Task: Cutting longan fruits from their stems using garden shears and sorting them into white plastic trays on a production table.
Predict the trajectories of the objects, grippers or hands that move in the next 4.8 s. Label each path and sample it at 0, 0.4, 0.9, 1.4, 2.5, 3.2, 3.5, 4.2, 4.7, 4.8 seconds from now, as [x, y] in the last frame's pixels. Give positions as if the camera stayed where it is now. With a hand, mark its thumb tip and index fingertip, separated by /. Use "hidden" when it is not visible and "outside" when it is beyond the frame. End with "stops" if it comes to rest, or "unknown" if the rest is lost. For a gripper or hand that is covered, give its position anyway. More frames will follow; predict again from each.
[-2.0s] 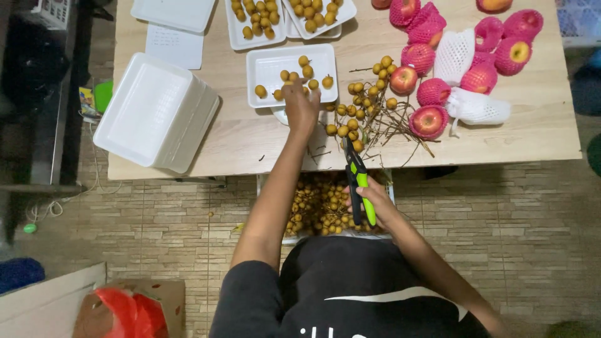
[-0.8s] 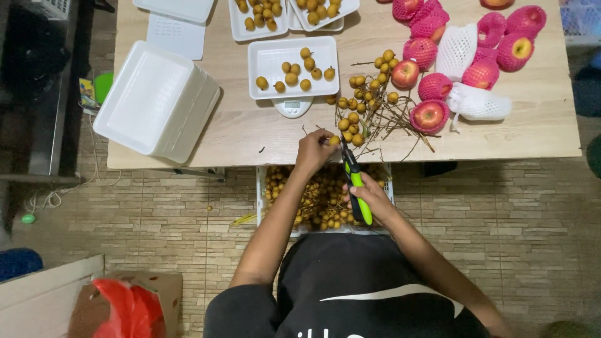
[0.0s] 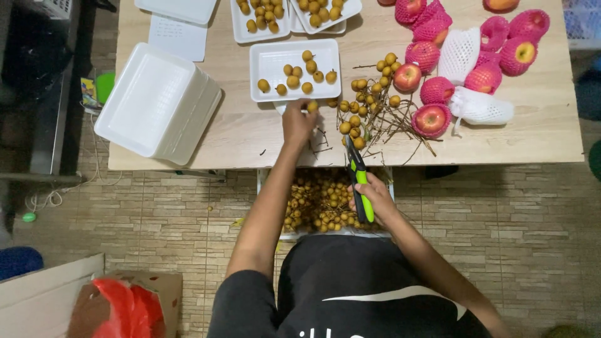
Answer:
green and black garden shears: [358, 176] [361, 178] [362, 179] [352, 178] [358, 174] [372, 175] [359, 178] [350, 181] [355, 183] [357, 182]
longan fruit: [313, 107] [311, 95] [309, 78] stops
longan fruit: [345, 128] [345, 128] [335, 131] [333, 139] [276, 74] [263, 56] stops
longan fruit: hidden hidden hidden hidden [354, 119] [351, 121] [328, 130] [300, 85] [279, 54] [279, 54]
longan fruit: hidden hidden hidden hidden [363, 145] [363, 145] [363, 145] [363, 145] [336, 148] [343, 141]
left hand: [319, 114]/[314, 103] [318, 88]/[311, 75] [339, 135]/[339, 125] [334, 140]/[333, 134] [282, 84]/[277, 76] [350, 140]/[349, 126] [328, 125]/[329, 122] [298, 85]/[289, 79] [341, 154]/[340, 143] [343, 144]/[344, 133]
right hand: [355, 185]/[352, 176] [359, 187]/[355, 179] [359, 189]/[354, 178] [349, 191]/[346, 175] [356, 185]/[352, 175] [368, 184]/[366, 178] [357, 189]/[352, 179] [347, 192]/[342, 180] [352, 193]/[349, 182] [353, 193]/[350, 182]

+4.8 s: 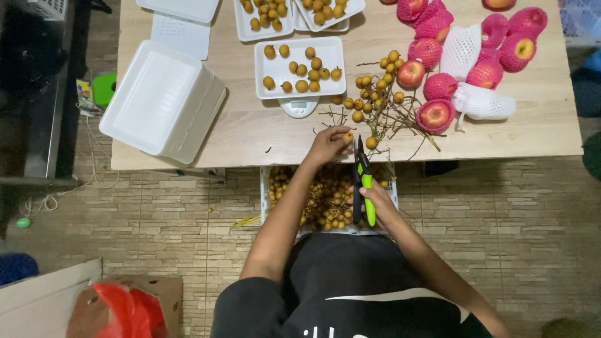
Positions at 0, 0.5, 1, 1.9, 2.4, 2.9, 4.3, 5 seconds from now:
green and black garden shears: [363, 177] [370, 180] [378, 180] [369, 177] [369, 174] [373, 174] [379, 176] [384, 174]
longan branch with fruit: [377, 91] [377, 91] [377, 91] [377, 91] [377, 91] [377, 91] [377, 88] [365, 106]
longan fruit: [348, 137] [345, 124] [304, 74] [304, 74] [304, 74] [304, 74] hidden hidden
longan fruit: [357, 116] [357, 116] [357, 116] [358, 139] [349, 125] [285, 75] hidden hidden
left hand: [348, 141]/[349, 130] [350, 128]/[346, 113] [347, 106]/[348, 97] [358, 147]/[360, 130] [348, 132]/[347, 117] [331, 103]/[325, 95] [387, 110]/[376, 107] [342, 138]/[338, 131]
right hand: [360, 188]/[356, 178] [365, 192]/[362, 179] [372, 190]/[370, 180] [364, 188]/[363, 174] [363, 186]/[363, 175] [370, 184]/[368, 176] [373, 187]/[374, 175] [377, 184]/[377, 175]

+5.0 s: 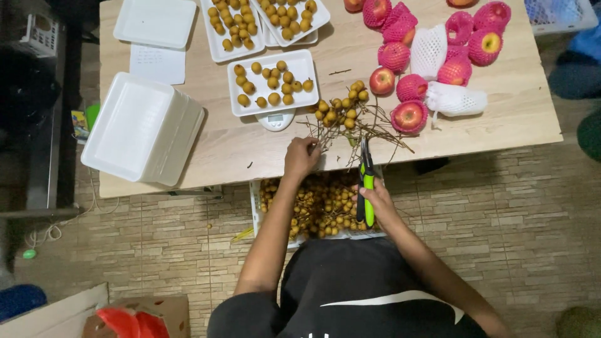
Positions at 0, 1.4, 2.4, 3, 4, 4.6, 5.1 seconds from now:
green and black garden shears: [366, 178] [367, 174] [364, 168] [362, 165] [354, 175] [363, 175] [366, 178]
longan branch with fruit: [342, 113] [352, 116] [351, 115] [352, 115] [352, 121] stops
left hand: [323, 146]/[319, 140] [355, 130]/[356, 124] [349, 126]/[349, 123] [344, 136]/[346, 132] [342, 107]/[341, 99] [316, 113]/[317, 103] [321, 136]/[324, 135]
right hand: [360, 189]/[361, 180] [361, 184]/[360, 171] [361, 182]/[361, 160] [359, 180]/[358, 158] [355, 192]/[353, 168] [360, 191]/[359, 167] [361, 193]/[360, 170]

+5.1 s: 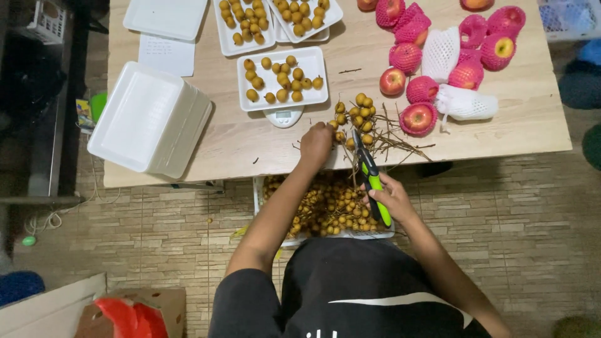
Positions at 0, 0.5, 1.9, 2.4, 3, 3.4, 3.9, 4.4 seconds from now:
green and black garden shears: [371, 178] [356, 182] [336, 175] [346, 181] [342, 187] [339, 172] stops
longan fruit: [328, 132] [321, 132] hidden [277, 63] stops
longan fruit: hidden [333, 124] [333, 124] [329, 124] [316, 126] [319, 127] [322, 130] [267, 76]
longan fruit: hidden [336, 135] [336, 135] [336, 135] [318, 133] [307, 132] [310, 134] [261, 82]
left hand: [327, 135]/[329, 134] [322, 138]/[321, 124] [288, 89]/[282, 70] [333, 125]/[332, 119] [324, 130]/[322, 120] [322, 132]/[319, 119] [325, 136]/[324, 123] [273, 79]/[260, 72]
right hand: [365, 193]/[365, 170] [350, 196]/[346, 177] [331, 185]/[332, 173] [341, 190]/[340, 181] [337, 198]/[334, 188] [333, 182]/[332, 172] [334, 178]/[335, 166] [335, 180]/[336, 169]

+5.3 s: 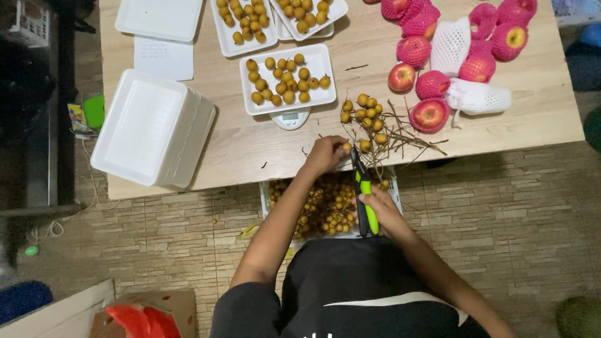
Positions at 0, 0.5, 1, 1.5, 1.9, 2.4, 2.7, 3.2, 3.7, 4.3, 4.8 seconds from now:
green and black garden shears: [363, 186] [359, 181] [359, 180] [365, 187] [369, 187] [379, 193] [383, 195] [387, 198] [382, 193] [378, 193] [371, 191]
longan fruit: [347, 146] [340, 145] [289, 90] hidden hidden hidden hidden hidden hidden hidden hidden
longan fruit: [364, 146] [364, 146] [364, 146] [364, 146] [364, 146] [370, 149] [374, 152] hidden hidden [341, 146] [352, 154]
left hand: [346, 150]/[348, 143] [341, 149]/[342, 140] [298, 97]/[292, 88] [345, 134]/[352, 125] [363, 145]/[368, 138] [369, 152]/[366, 146] [366, 154]/[364, 147] [365, 165]/[368, 154] [362, 167]/[365, 158] [345, 152]/[345, 139] [356, 160]/[353, 145]
right hand: [359, 196]/[355, 191] [353, 190]/[353, 181] [354, 190]/[353, 181] [361, 197]/[356, 192] [364, 195]/[361, 190] [374, 200]/[372, 195] [381, 203]/[373, 202] [387, 206]/[374, 207] [380, 200]/[374, 200] [377, 204]/[369, 195] [366, 203]/[365, 187]

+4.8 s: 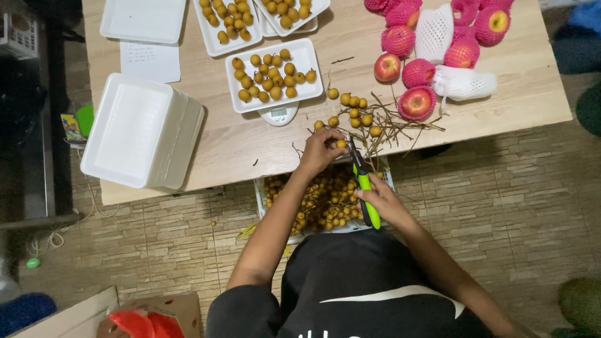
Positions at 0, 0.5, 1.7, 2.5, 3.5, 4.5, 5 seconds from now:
green and black garden shears: [362, 180] [358, 180] [353, 177] [342, 167] [352, 174] stops
longan fruit: [318, 125] [318, 125] [318, 126] [315, 135] hidden [300, 132] hidden
longan fruit: [333, 122] [333, 122] [333, 122] [333, 122] [323, 132] [316, 128] hidden
left hand: [347, 151]/[343, 136] [345, 147]/[341, 133] [321, 133]/[325, 122] [320, 142]/[323, 131] [326, 141]/[325, 129] [322, 132]/[318, 123] [286, 76]/[281, 59]
right hand: [358, 193]/[356, 177] [353, 191]/[357, 170] [348, 190]/[346, 177] [339, 179]/[340, 168] [357, 180]/[341, 179] [353, 177]/[346, 170] [357, 181]/[348, 174]

